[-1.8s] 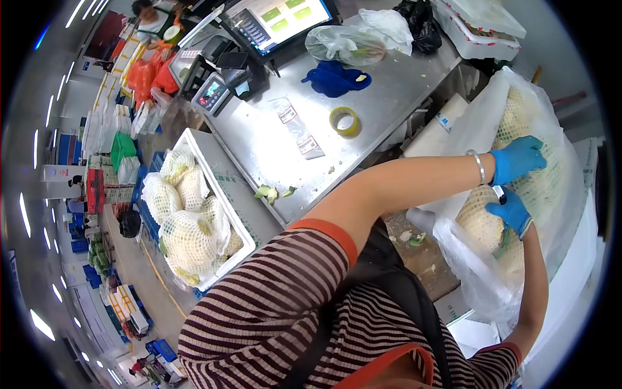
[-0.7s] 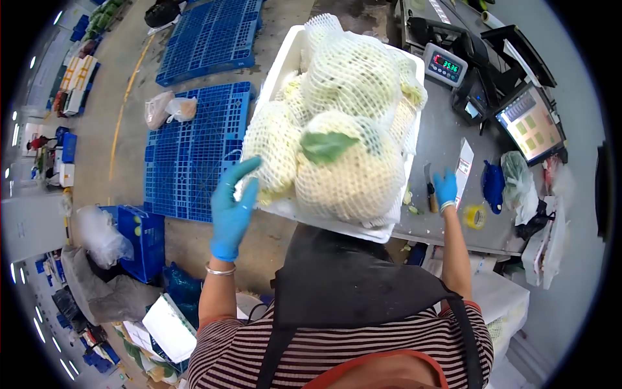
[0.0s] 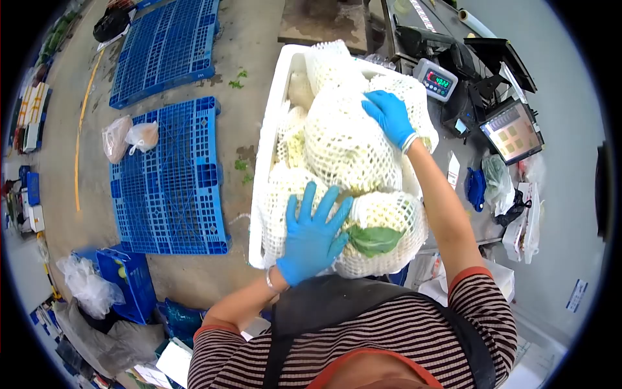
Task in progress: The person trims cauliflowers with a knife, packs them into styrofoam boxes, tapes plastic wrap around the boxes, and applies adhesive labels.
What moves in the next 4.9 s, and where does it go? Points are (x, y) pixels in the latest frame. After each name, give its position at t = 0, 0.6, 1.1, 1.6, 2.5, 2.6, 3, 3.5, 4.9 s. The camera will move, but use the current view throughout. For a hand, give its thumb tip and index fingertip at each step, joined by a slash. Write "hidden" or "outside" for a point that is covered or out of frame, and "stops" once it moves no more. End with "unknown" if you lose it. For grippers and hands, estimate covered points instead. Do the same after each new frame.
cauliflower in white foam net: (350, 136) (354, 140) (348, 138) (384, 139) (384, 139) (384, 139) (371, 140) (376, 137) (367, 132)
left hand: (344, 234)/(348, 201) (341, 79)/(342, 74) (328, 80)/(331, 69) (292, 165)/(302, 136) (329, 234)/(343, 203) (343, 227)/(354, 191) (377, 105)/(371, 87) (377, 130)/(377, 125) (379, 157)/(388, 152)
right hand: (365, 105)/(364, 97) (379, 98)/(388, 78) (377, 91)/(388, 77) (426, 219)/(435, 178) (389, 218)/(388, 187) (399, 223)/(400, 186) (405, 109)/(422, 95) (404, 114)/(422, 98) (398, 181)/(403, 175)

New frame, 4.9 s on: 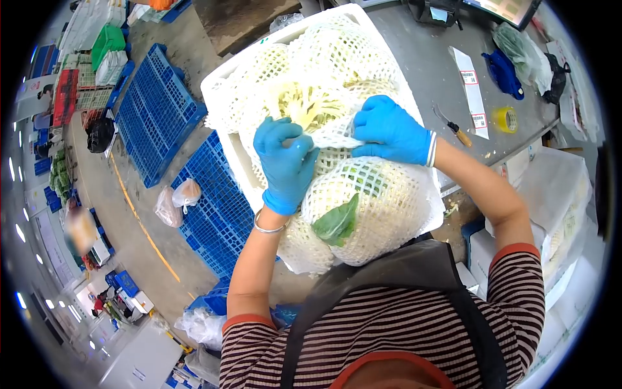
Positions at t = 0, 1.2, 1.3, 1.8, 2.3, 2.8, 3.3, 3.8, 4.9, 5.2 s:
curved knife with wooden handle: (453, 126) (443, 94) (381, 94) (310, 121) (324, 106) (336, 99) (475, 169) (457, 133) (453, 126) (453, 126)
cauliflower in white foam net: (301, 117) (298, 119) (301, 116) (291, 118) stops
left hand: (315, 145)/(312, 141) (338, 156)/(343, 150) (336, 159)/(345, 155) (342, 151)/(346, 144) (337, 154)/(341, 150) (339, 152)/(340, 146) (229, 86)/(212, 71) (227, 237)/(216, 225) (299, 239)/(273, 219) (303, 245)/(280, 221)
right hand: (357, 155)/(365, 141) (439, 105)/(440, 81) (393, 112)/(379, 78) (339, 128)/(311, 109) (350, 120)/(336, 105) (369, 113)/(349, 90) (472, 176)/(473, 171) (455, 139)/(459, 120) (258, 108)/(257, 86) (266, 104)/(267, 85)

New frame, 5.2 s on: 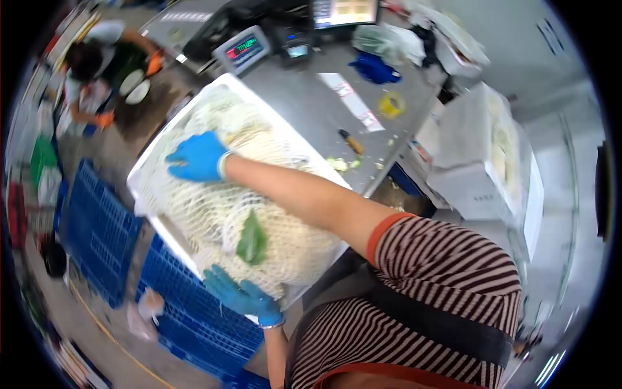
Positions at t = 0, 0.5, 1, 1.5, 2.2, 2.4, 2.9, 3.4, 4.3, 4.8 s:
curved knife with wooden handle: (345, 135) (366, 119) (388, 103) hidden hidden hidden (465, 69) (543, 84) (419, 63) (246, 95)
translucent plastic sheet: hidden (431, 126) (431, 126) (431, 126) (428, 130) (434, 119) (469, 71) (558, 161) (503, 357) (295, 254)
left hand: (242, 279)/(217, 266) (238, 286)/(212, 276) (438, 129)/(429, 114) (437, 106)/(439, 94) (431, 103)/(434, 91) (431, 105)/(434, 91) (453, 106)/(451, 97) (433, 187)/(427, 168) unknown
right hand: (174, 171)/(173, 159) (325, 123)/(332, 103) (386, 114)/(385, 109) (427, 97)/(425, 99) (435, 97)/(432, 96) (439, 88)/(439, 91) (457, 66)/(455, 68) (531, 82)/(526, 68) unknown

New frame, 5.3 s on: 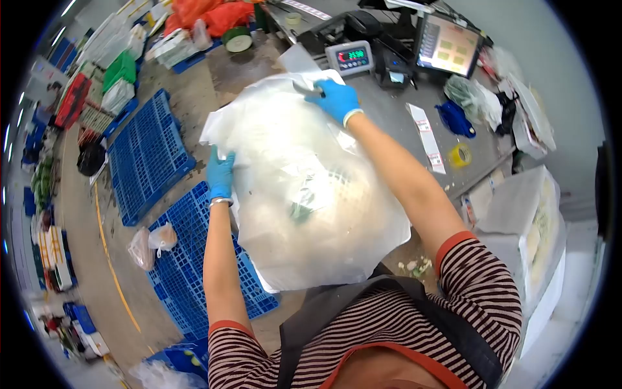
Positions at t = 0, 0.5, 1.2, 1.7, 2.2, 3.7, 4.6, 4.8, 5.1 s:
curved knife with wooden handle: (316, 92) (336, 85) (360, 77) (441, 130) (473, 159) (403, 194) (372, 286) (295, 263) (240, 241)
yellow tape roll: (460, 156) (460, 156) (460, 156) (460, 156) (461, 144) (436, 204) (246, 261) (250, 261) (237, 260)
translucent plastic sheet: (306, 185) (323, 178) (320, 184) (327, 179) (277, 211) stops
left hand: (229, 154)/(214, 147) (313, 97)/(303, 71) (333, 113)/(320, 85) (360, 91)/(360, 65) (472, 159)/(461, 149) (453, 200)/(434, 206) (254, 256)/(245, 253) (255, 254)/(246, 253) (236, 271)/(244, 260)
right hand: (313, 95)/(320, 89) (368, 141)/(374, 153) (360, 83)/(357, 82) (440, 129)/(439, 128) (464, 157)/(463, 153) (406, 198)/(401, 194) (360, 273)/(363, 256) (215, 303)/(214, 289) (242, 248)/(241, 241)

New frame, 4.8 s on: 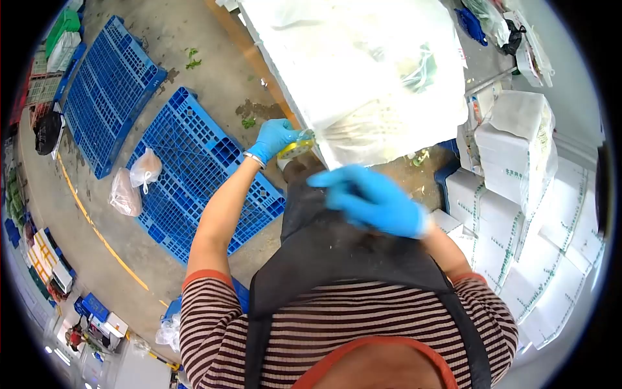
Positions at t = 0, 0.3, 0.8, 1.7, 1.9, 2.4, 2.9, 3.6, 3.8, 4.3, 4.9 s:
curved knife with wooden handle: (402, 128) (282, 122) (285, 121) (265, 124) (290, 23) outside hidden hidden hidden (255, 53) (286, 29)
yellow tape roll: (295, 147) (276, 149) (260, 150) (218, 155) (243, 89) outside outside hidden hidden hidden (173, 29)
left hand: (306, 135)/(289, 137) (284, 163)/(286, 147) (287, 129)/(287, 126) (209, 136)/(212, 134) (234, 47)/(244, 47) outside outside (245, 53)/(249, 49) (242, 49)/(245, 45) (237, 38)/(238, 41) (185, 17)/(187, 22)
right hand: (338, 203)/(321, 182) (286, 131)/(282, 122) (282, 128)/(283, 119) (246, 128)/(241, 121) (241, 52)/(245, 32) outside outside (227, 28)/(228, 27) (235, 39)/(236, 39) (253, 56)/(256, 59) (240, 39)/(241, 34)

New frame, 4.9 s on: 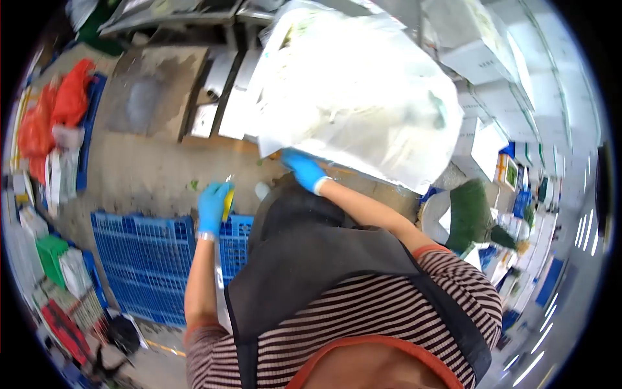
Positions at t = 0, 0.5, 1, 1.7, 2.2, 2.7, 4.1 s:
curved knife with wooden handle: (348, 147) (436, 128) (455, 159) (457, 175) (368, 116) (256, 70) (253, 89)
yellow tape roll: (226, 202) (418, 134) (460, 64) (267, 8) (253, 85) hidden (218, 108)
left hand: (227, 186)/(229, 187) (428, 109)/(422, 114) (471, 62)/(465, 44) (271, 10)/(254, 13) (258, 79)/(252, 78) (254, 84)/(259, 80) (230, 91)/(235, 95)
right hand: (289, 166)/(282, 160) (424, 120)/(425, 110) (452, 148)/(447, 149) (466, 156)/(460, 157) (222, 50)/(223, 52) (253, 72)/(257, 75) (226, 85)/(239, 63)

